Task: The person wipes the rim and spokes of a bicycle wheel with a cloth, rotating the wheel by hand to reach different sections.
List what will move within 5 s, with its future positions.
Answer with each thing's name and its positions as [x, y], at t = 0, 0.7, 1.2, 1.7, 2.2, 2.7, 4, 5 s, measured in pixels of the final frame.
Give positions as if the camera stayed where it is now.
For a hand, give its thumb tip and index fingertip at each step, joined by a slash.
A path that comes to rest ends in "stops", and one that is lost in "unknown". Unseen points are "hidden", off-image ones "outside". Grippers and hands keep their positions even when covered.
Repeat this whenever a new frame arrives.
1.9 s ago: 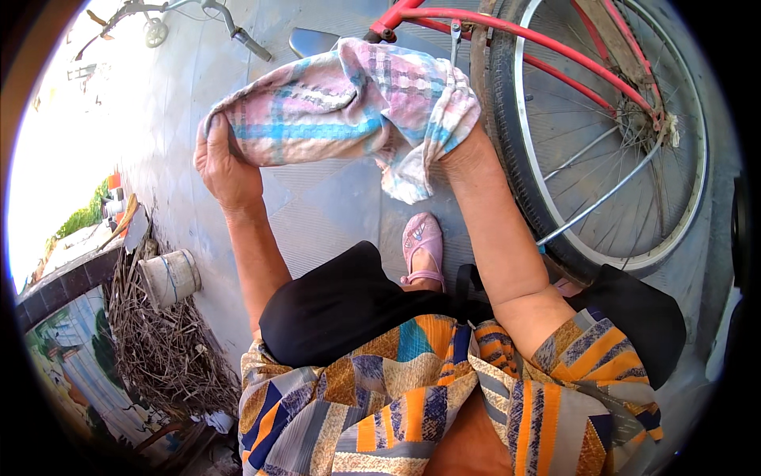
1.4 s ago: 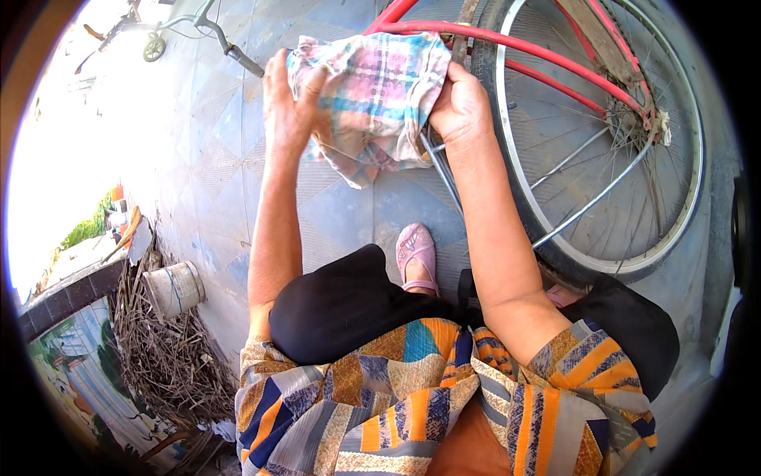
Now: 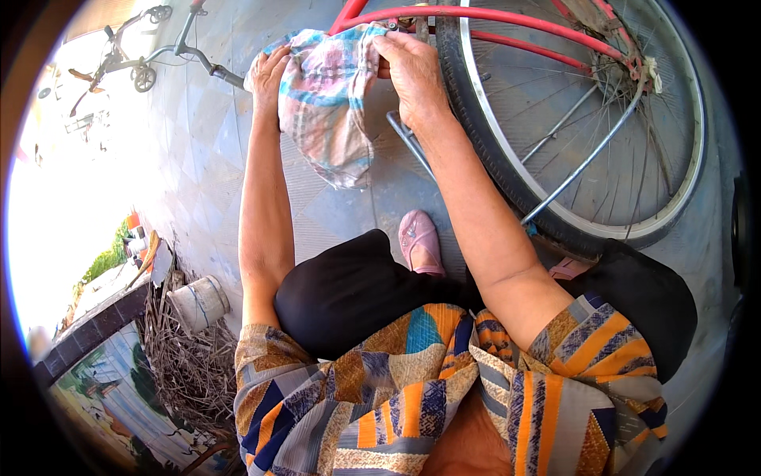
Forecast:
pink and blue plaid cloth: [327, 101] [329, 100] [341, 107] [338, 103] [324, 103] [401, 89] [412, 71] [409, 71]
left hand: [286, 68]/[290, 51] [283, 66]/[273, 53] [280, 107]/[305, 89] [319, 69]/[321, 61] [410, 110]/[397, 75] [385, 105]/[395, 91] [319, 80]/[312, 69] [306, 65]/[306, 62]
right hand: [373, 40]/[366, 40] [364, 36]/[357, 38] [367, 38]/[360, 38] [352, 54]/[344, 61] [369, 32]/[366, 39] [401, 41]/[395, 27] [450, 19]/[451, 6] [447, 21]/[447, 9]

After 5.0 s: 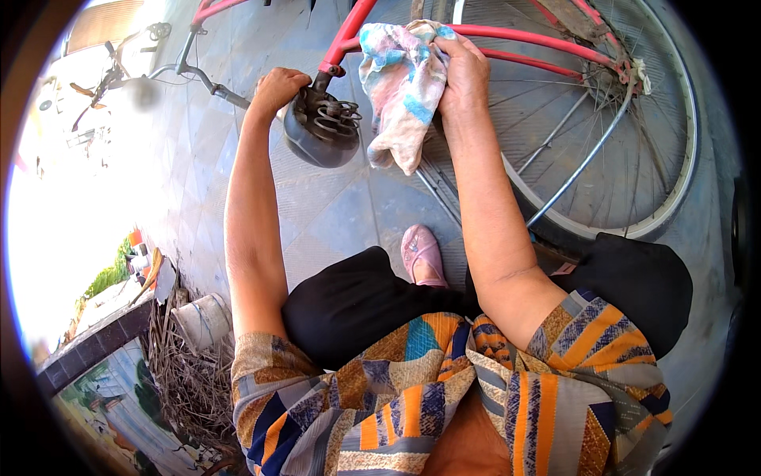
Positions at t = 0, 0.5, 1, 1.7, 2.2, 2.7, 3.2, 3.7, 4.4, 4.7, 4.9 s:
pink and blue plaid cloth: [403, 90] [403, 91] [416, 50] [380, 66] [408, 45] [465, 48] [463, 36] [467, 32] [423, 16] [417, 15] [424, 14]
left hand: [303, 87]/[303, 84] [322, 85]/[318, 86] [309, 88]/[308, 78] [312, 85]/[313, 77] [310, 81]/[313, 77] [411, 76]/[399, 59] [419, 3]/[409, 4] [512, 57]/[515, 34] [336, 31]/[340, 24] [342, 57]/[336, 39] [347, 38]/[342, 30]
right hand: [437, 40]/[437, 27] [436, 37]/[436, 28] outside [365, 34]/[341, 24] [494, 24]/[486, 22] [559, 40]/[560, 39] [537, 50]/[538, 42] [555, 50]/[544, 41] [508, 40]/[515, 31] [514, 53]/[512, 47] [531, 48]/[528, 44]

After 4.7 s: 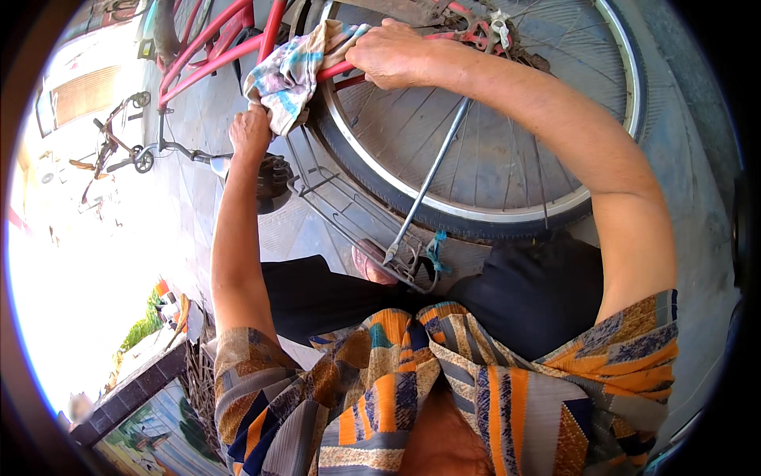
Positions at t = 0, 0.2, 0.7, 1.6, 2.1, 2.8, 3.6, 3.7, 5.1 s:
pink and blue plaid cloth: [295, 71] [296, 71] [289, 93] [357, 52] [328, 52] [346, 57] outside outside [380, 38]
left hand: [262, 121]/[255, 107] [259, 107]/[255, 99] [328, 54]/[325, 68] [369, 63]/[360, 52] [310, 79]/[311, 65] [300, 91]/[308, 72] outside outside [386, 53]/[379, 50]
right hand: [370, 74]/[369, 68] [379, 63]/[377, 60] [468, 58]/[459, 46] [515, 115]/[511, 105] [517, 118]/[518, 102] [523, 115]/[521, 103] [520, 115]/[518, 105] stops

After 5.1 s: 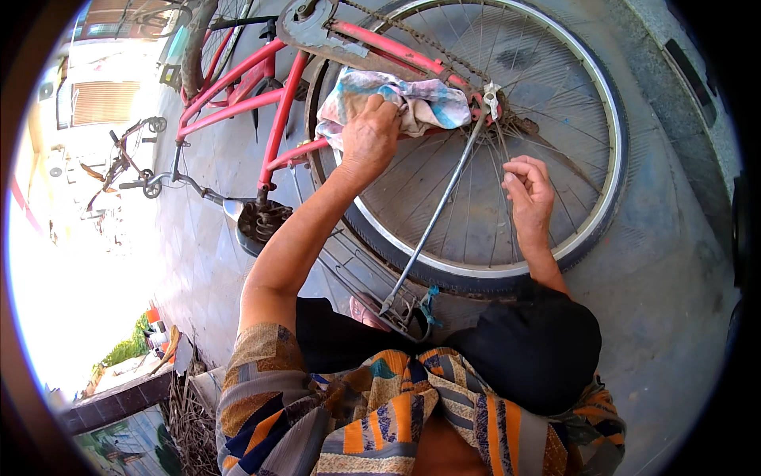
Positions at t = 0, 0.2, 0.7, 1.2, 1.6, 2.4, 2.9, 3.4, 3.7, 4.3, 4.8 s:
pink and blue plaid cloth: [390, 105] [393, 103] [368, 111] [378, 106] [380, 105] [381, 104] [370, 95] [368, 102] [373, 102] [368, 98] [352, 110]
left hand: [394, 119]/[388, 116] [388, 126]/[382, 116] [348, 143]/[335, 133] [373, 129]/[362, 123] [377, 125]/[372, 120] [346, 102]/[342, 97] [342, 84]/[346, 66] [333, 108]/[334, 103] [335, 108]/[336, 99] [340, 97]/[335, 93] [339, 144]/[331, 133]
right hand: [507, 179]/[506, 169] [507, 179]/[507, 170] [511, 181]/[509, 174] [522, 211]/[518, 191] [525, 272]/[525, 257] [472, 253]/[476, 249] [459, 256]/[462, 254] [471, 262]/[474, 256] [470, 263]/[472, 256] [476, 255]/[477, 246] [475, 253]/[476, 245]

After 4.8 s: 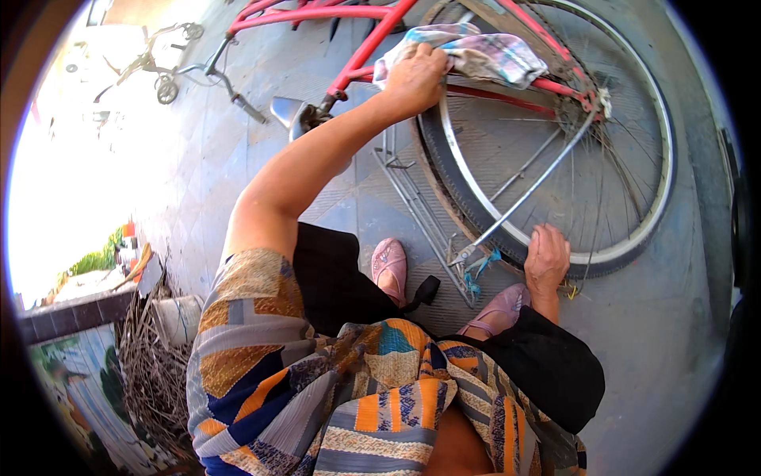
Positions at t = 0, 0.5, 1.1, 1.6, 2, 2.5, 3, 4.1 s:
pink and blue plaid cloth: [470, 55] [454, 76] [468, 136] [473, 114] [473, 109] [473, 110] [467, 115] [466, 119]
bicycle rear wheel: [556, 125] [557, 141] [538, 192] [542, 194] [542, 195] [531, 186] [530, 185] [525, 193]
left hand: [443, 81]/[438, 67] [439, 126]/[433, 108] [463, 202]/[469, 182] [445, 170]/[451, 151] [443, 156]/[447, 142] [461, 176]/[465, 169] [452, 186]/[469, 181] [466, 187]/[485, 182]
right hand: [533, 235]/[536, 228] [531, 237]/[534, 234] [528, 237]/[531, 237] [565, 239]/[568, 234] [609, 251]/[613, 245] [597, 250]/[600, 245] stops

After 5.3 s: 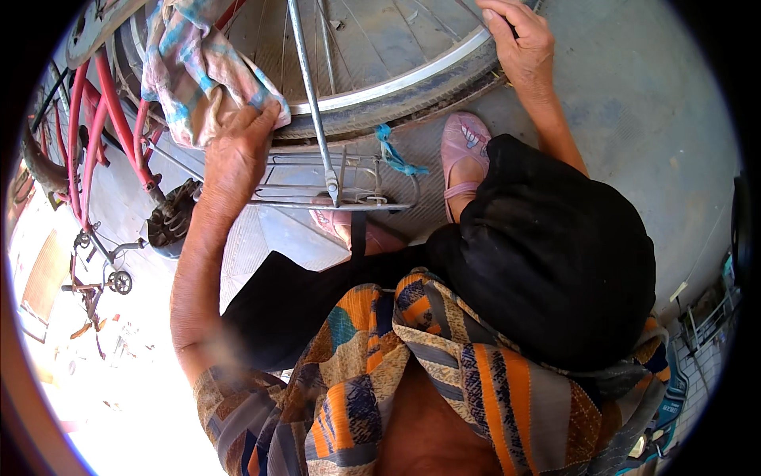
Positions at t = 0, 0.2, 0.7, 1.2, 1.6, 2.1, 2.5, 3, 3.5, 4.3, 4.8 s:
pink and blue plaid cloth: [204, 77] [189, 67] [208, 71] [215, 68] [208, 66] [237, 83] [225, 90] [198, 90] [203, 92] [216, 89] [207, 89]
bicycle rear wheel: [333, 50] [330, 48] [337, 51] [336, 51] [334, 52] [344, 59] [343, 64] [332, 64] [334, 63] [343, 57] [335, 59]
left hand: [260, 128]/[274, 101] [224, 122]/[236, 101] [272, 108]/[279, 88] [278, 107]/[288, 86] [261, 111]/[274, 93] [300, 136]/[324, 111] [279, 140]/[301, 113] [246, 135]/[257, 112] [246, 133]/[253, 116] [261, 127]/[268, 109] [245, 126]/[252, 108]
right hand: [493, 11]/[490, 4] [492, 11]/[487, 4] [498, 11]/[492, 4] [503, 17]/[499, 10] [496, 17]/[492, 10] [500, 10]/[498, 6] [495, 17]/[489, 13] [492, 17]/[487, 14] [495, 10]/[487, 7] [495, 18]/[489, 13] [484, 15]/[477, 12]

